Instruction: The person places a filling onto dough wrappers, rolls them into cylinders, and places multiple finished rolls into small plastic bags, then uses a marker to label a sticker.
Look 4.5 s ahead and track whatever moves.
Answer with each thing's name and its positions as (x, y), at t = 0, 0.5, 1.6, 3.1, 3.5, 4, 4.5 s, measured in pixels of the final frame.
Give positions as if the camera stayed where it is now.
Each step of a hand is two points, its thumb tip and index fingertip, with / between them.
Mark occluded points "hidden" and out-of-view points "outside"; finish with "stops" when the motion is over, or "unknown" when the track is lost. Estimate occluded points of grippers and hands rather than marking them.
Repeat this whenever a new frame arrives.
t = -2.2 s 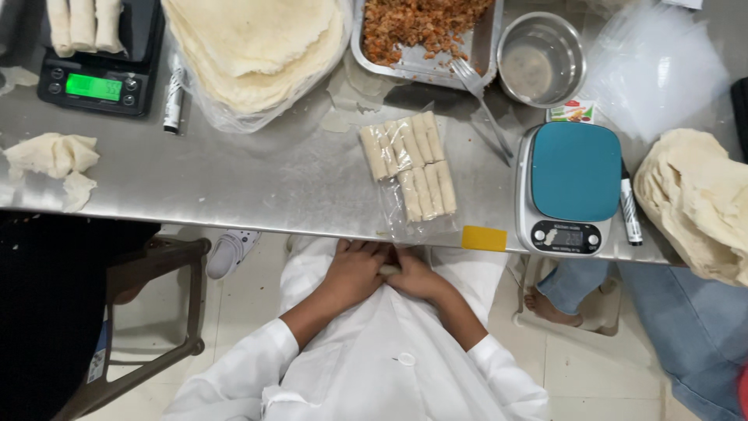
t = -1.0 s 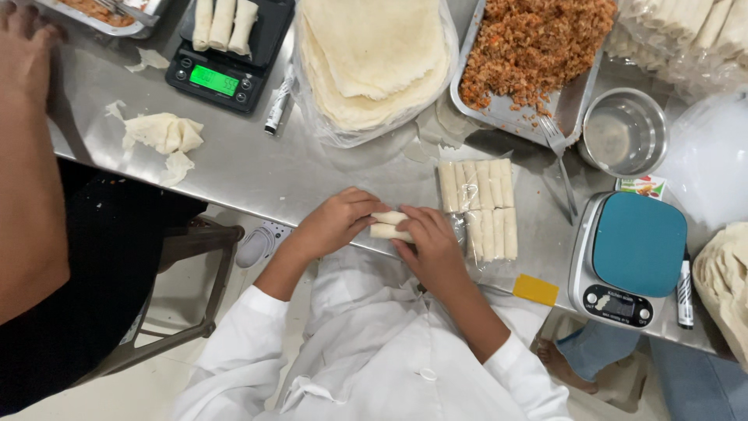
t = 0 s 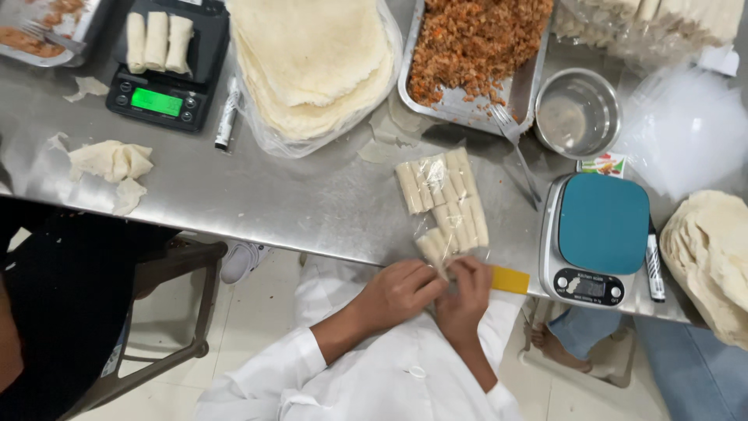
clear plastic bag of spring rolls: (443, 208) (438, 208) (547, 206) hidden hidden hidden hidden
single spring roll: (441, 243) (425, 232) hidden hidden hidden hidden hidden
single spring roll: (430, 253) (412, 234) hidden hidden hidden hidden hidden
stack of printed label stickers: (601, 166) (601, 166) (601, 166) (615, 156) (496, 239) (483, 214) (473, 206)
black and white marker: (654, 265) (654, 265) (654, 265) (654, 265) (654, 265) (672, 298) (531, 331)
black marker cap: (651, 227) (651, 227) (651, 227) (651, 227) (651, 227) (663, 252) hidden
left hand: (444, 283)/(443, 281) (425, 280)/(425, 273) (377, 238)/(377, 236) (390, 222)/(391, 228) (481, 233)/(491, 212) (459, 206)/(470, 205) (492, 321)/(510, 298)
right hand: (436, 269)/(450, 267) (427, 263)/(447, 243) (638, 218)/(621, 229) (617, 170)/(623, 155) (498, 251)/(509, 235) (673, 315)/(693, 319) (546, 344)/(525, 326)

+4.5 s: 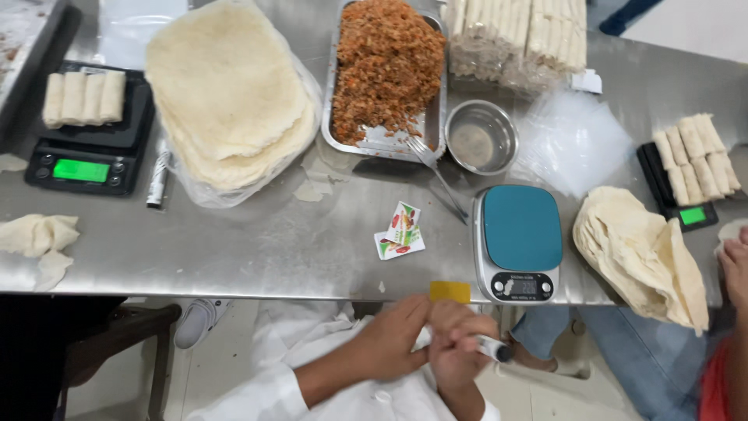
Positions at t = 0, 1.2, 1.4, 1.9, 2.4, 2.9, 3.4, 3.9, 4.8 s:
black and white marker: (465, 340) (486, 260) (481, 258) (474, 256) (474, 258) (477, 258) (479, 256) (480, 238) (443, 228)
left hand: (432, 337)/(444, 312) (400, 246)/(399, 242) (393, 257)/(391, 256) (400, 253)/(398, 250) (400, 252)/(398, 251) (399, 251)/(396, 251) (399, 249)/(398, 249) (398, 245)/(397, 239) (402, 268)/(405, 232)
right hand: (468, 349)/(453, 336) (454, 236)/(463, 238) (443, 237)/(452, 246) (428, 237)/(437, 245) (430, 238)/(437, 247) (436, 239)/(442, 248) (442, 235)/(446, 244) (442, 221)/(447, 233) (417, 206)/(421, 199)

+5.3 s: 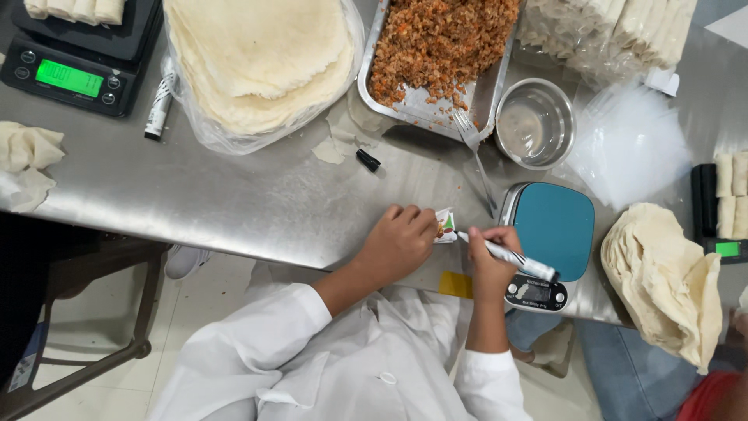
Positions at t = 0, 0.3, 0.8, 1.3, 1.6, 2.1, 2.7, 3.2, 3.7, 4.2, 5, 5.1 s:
black and white marker: (510, 256) (504, 237) (502, 234) (504, 233) (515, 242) (503, 236) (503, 235) (503, 236) (512, 264) (499, 253) (496, 248) (496, 247)
left hand: (437, 229)/(434, 227) (433, 242)/(432, 225) (434, 243)/(432, 226) (431, 244)/(433, 225) (432, 239)/(432, 225) (427, 230)/(433, 229) (429, 240)/(432, 229) (428, 241)/(431, 230) (419, 231)/(415, 228) (423, 228)/(429, 226) (421, 238)/(423, 230) (421, 240)/(423, 230)
right hand: (473, 227)/(481, 236) (465, 213)/(473, 225) (465, 213)/(472, 223) (470, 213)/(476, 223) (486, 215)/(488, 228) (466, 213)/(474, 224) (468, 215)/(474, 226) (473, 215)/(478, 225) (492, 229)/(490, 239) (466, 225)/(471, 238) stops

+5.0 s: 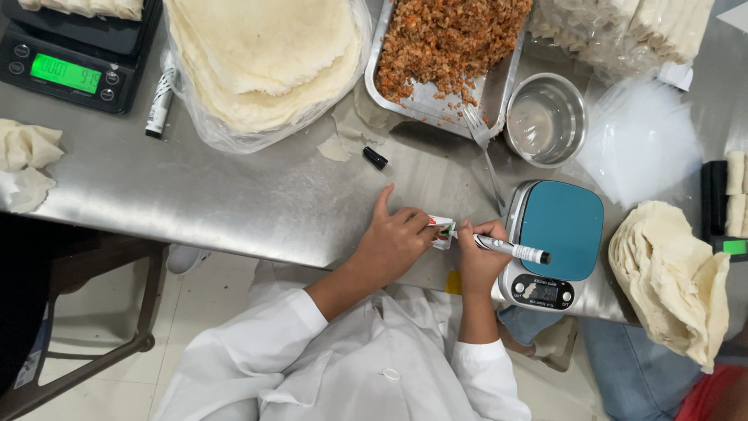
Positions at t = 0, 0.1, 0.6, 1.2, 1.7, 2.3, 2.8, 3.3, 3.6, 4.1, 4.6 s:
black and white marker: (503, 247) (502, 246) (506, 246) (520, 269) (519, 264) (516, 262) (496, 250) (499, 248) (500, 249) (517, 263) (500, 249)
right hand: (466, 222)/(472, 234) (468, 222)/(473, 234) (475, 224)/(478, 234) (493, 235)/(494, 252) (496, 233)/(496, 248) (493, 231)/(494, 245) (461, 224)/(466, 235) (466, 225)/(470, 237) (468, 224)/(473, 235) (491, 232)/(493, 248) (464, 224)/(469, 234)

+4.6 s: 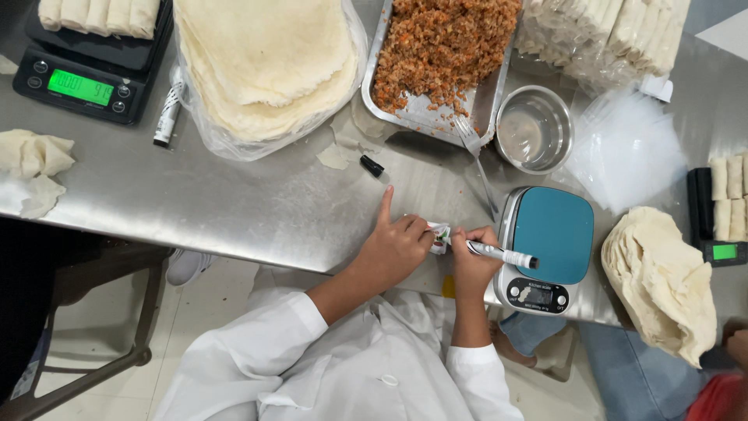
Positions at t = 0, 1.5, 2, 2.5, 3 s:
black and white marker: (494, 253) (518, 269) (496, 255) stops
right hand: (459, 229)/(464, 239) (495, 239)/(497, 253) (462, 229)/(466, 240) stops

